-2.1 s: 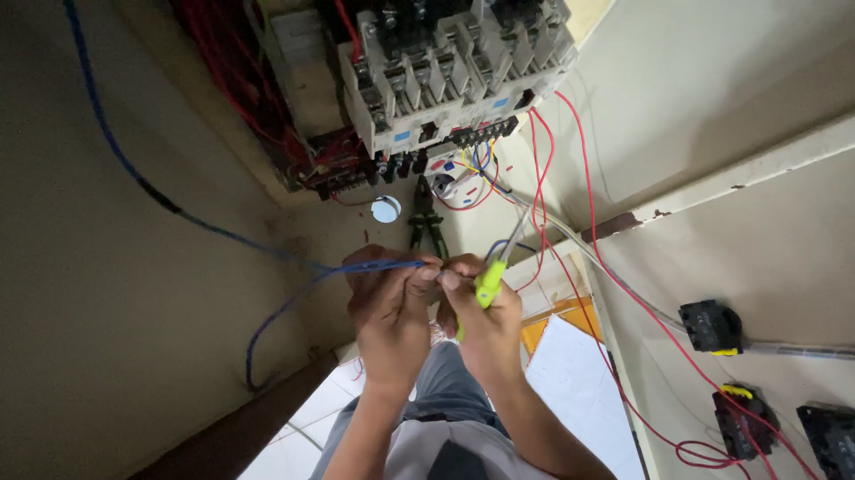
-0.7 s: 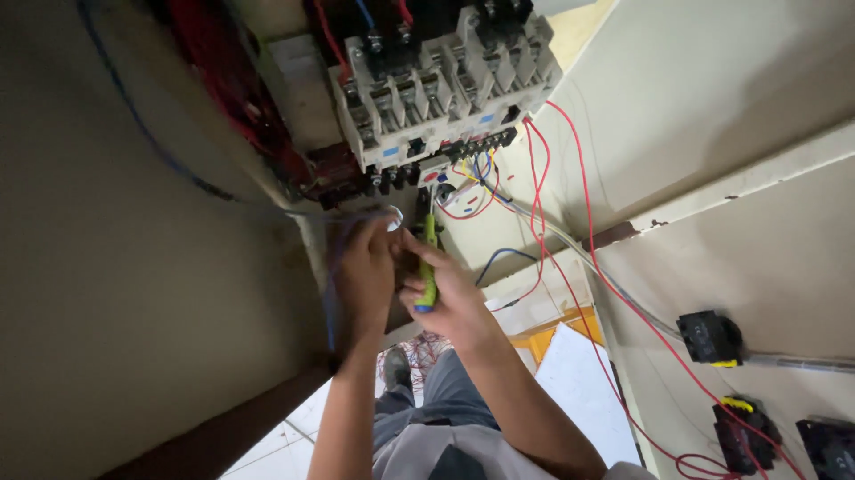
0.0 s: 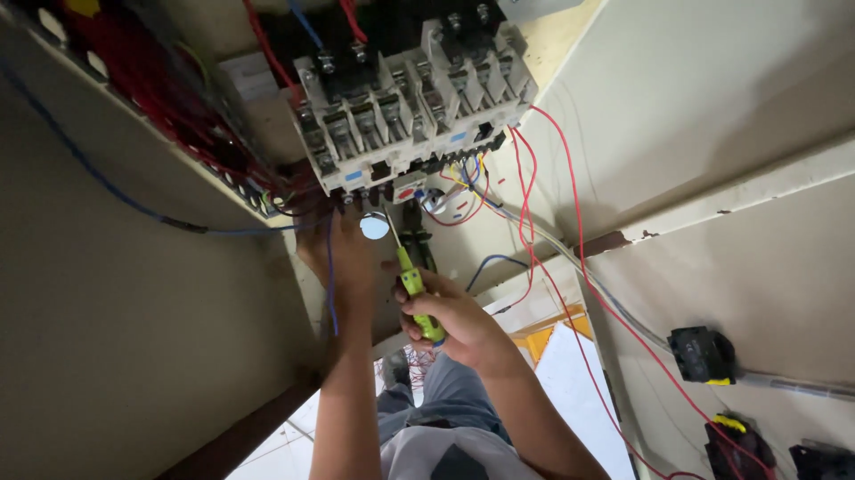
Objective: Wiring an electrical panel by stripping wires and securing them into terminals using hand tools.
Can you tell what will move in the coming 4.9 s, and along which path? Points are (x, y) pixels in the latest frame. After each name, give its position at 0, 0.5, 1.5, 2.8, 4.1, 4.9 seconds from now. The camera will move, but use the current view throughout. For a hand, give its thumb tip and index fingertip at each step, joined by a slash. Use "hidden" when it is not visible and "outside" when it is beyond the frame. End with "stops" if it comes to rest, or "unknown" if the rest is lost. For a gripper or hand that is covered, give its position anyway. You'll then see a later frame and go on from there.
lime-green screwdriver: (409, 273) (409, 278) (402, 265) (403, 253) (400, 248) (388, 260)
blue wire: (314, 225) (315, 215) (323, 209) (307, 206) (301, 204) (297, 205)
left hand: (334, 207)/(346, 205) (337, 195)/(355, 213) (343, 192)/(351, 199) (350, 212)/(348, 204) (346, 192)/(336, 186) (344, 194)/(346, 223)
right hand: (398, 304)/(400, 289) (401, 308)/(398, 291) (400, 282)/(402, 256) (411, 269)/(403, 236) (404, 268)/(401, 266) (389, 273)/(388, 273)

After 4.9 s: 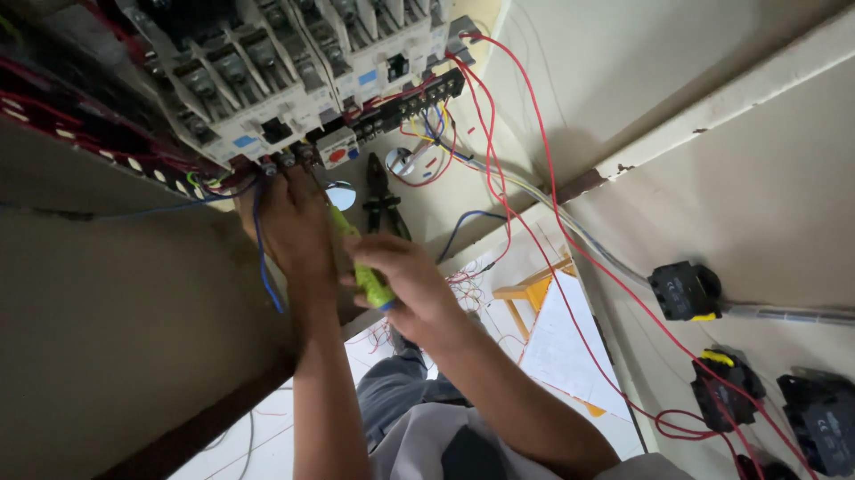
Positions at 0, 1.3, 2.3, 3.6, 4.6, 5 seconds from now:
lime-green screwdriver: (347, 236) (351, 236) (353, 218) (358, 235) (451, 243) (486, 200)
blue wire: (251, 188) (268, 195) (272, 192) (272, 192) (303, 207) (283, 191)
left hand: (293, 170)/(301, 201) (303, 198)/(300, 181) (343, 203)/(362, 207) (330, 270)/(308, 244) (396, 259)/(393, 237) (364, 227)/(390, 187)
right hand: (349, 250)/(350, 249) (348, 246)/(362, 253) (363, 250)/(371, 244) (368, 248)/(365, 249) (429, 252)/(428, 282) (445, 187)/(450, 189)

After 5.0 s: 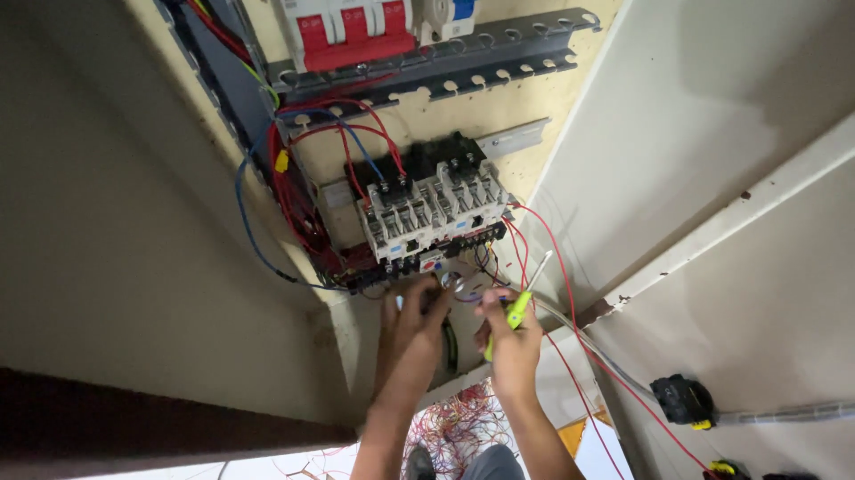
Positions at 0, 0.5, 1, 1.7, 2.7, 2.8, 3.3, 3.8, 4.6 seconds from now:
lime-green screwdriver: (518, 307) (527, 295) (496, 277) (525, 244) (509, 238) (512, 235) (517, 233) (518, 242) (508, 251)
left hand: (428, 315)/(452, 287) (424, 297)/(402, 279) (415, 291)/(398, 268) (427, 291)/(417, 272) (440, 283)/(411, 266) (441, 281)/(411, 263) (434, 285)/(425, 273) (494, 252)/(491, 232) (490, 229)/(498, 228)
right hand: (489, 293)/(492, 297) (498, 287)/(492, 285) (488, 286)/(495, 266) (507, 232)/(506, 235) (489, 230)/(497, 232) (487, 227)/(496, 231) (495, 225)/(497, 229) (493, 230)/(498, 225) (498, 254)/(504, 238)

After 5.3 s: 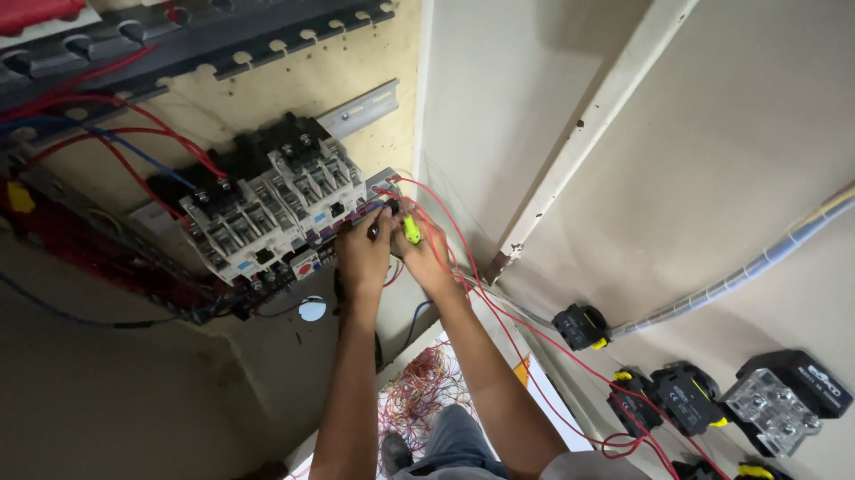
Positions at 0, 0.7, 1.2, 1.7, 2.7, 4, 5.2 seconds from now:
lime-green screwdriver: (410, 228) (421, 277) (411, 283) (412, 277) (408, 270) (411, 271) (421, 267)
blue wire: (254, 289) (235, 306) (233, 307) (235, 306) (231, 309) (233, 311) (236, 317)
right hand: (391, 225)/(392, 222) (410, 314)/(406, 261) (410, 298)/(409, 274) (415, 286)/(414, 271) (412, 277)/(411, 264) (416, 278)/(416, 267) (424, 291)/(429, 265)

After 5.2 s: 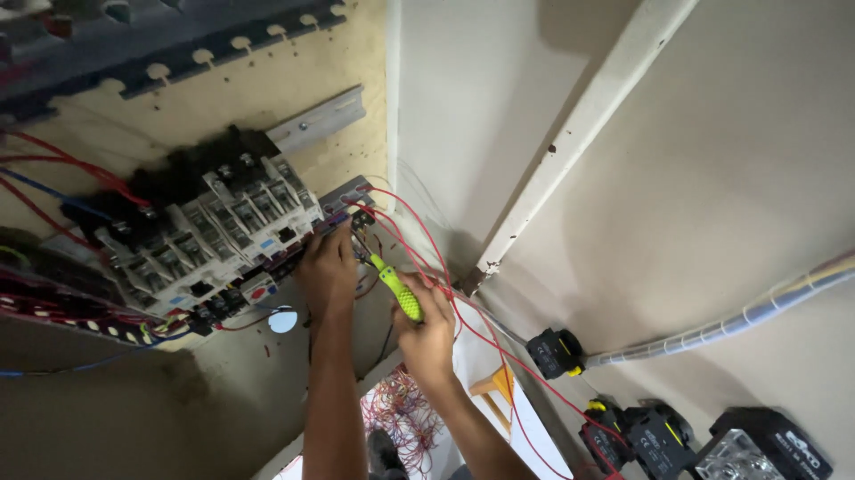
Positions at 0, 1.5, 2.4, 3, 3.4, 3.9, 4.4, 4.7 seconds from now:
blue wire: (190, 328) (194, 328) (193, 324) (189, 324) (184, 329) (180, 335) stops

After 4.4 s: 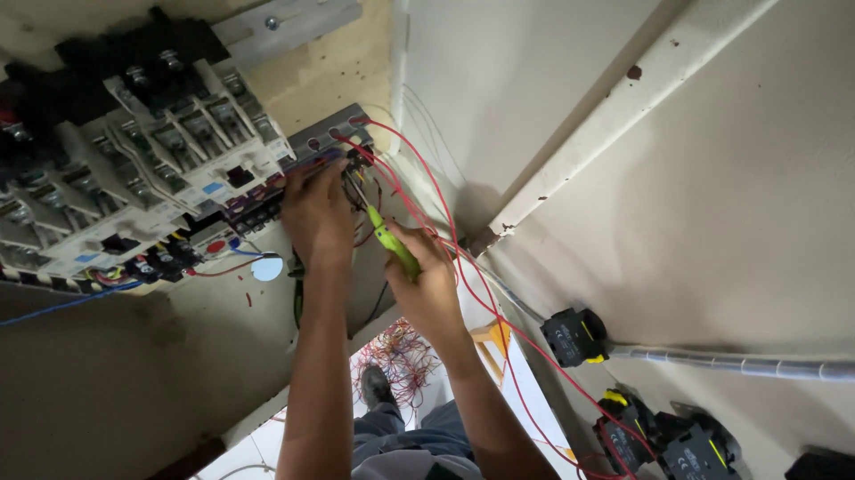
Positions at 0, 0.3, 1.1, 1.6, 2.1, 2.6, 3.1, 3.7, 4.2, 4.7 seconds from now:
lime-green screwdriver: (385, 235) (387, 233) (397, 207) (379, 216) (382, 217) (387, 212) (388, 213) (382, 245) (390, 234) (390, 233)
blue wire: (144, 280) (147, 276) (159, 271) (158, 267) (172, 271) (180, 264) (173, 272) (166, 270) stops
left hand: (336, 170)/(343, 165) (332, 172)/(344, 159) (350, 183)/(357, 179) (349, 187)/(353, 183) (353, 187)/(358, 181) (360, 174)/(354, 169) (361, 171)/(354, 166) (353, 171)/(350, 162) stops
right hand: (392, 255)/(387, 222) (394, 254)/(391, 221) (369, 200)/(369, 209) (365, 197)/(358, 213) (365, 198)/(362, 206) (364, 181)/(367, 196) (365, 177)/(366, 188) (376, 268)/(391, 242) (394, 258)/(396, 231) (393, 257)/(395, 232)

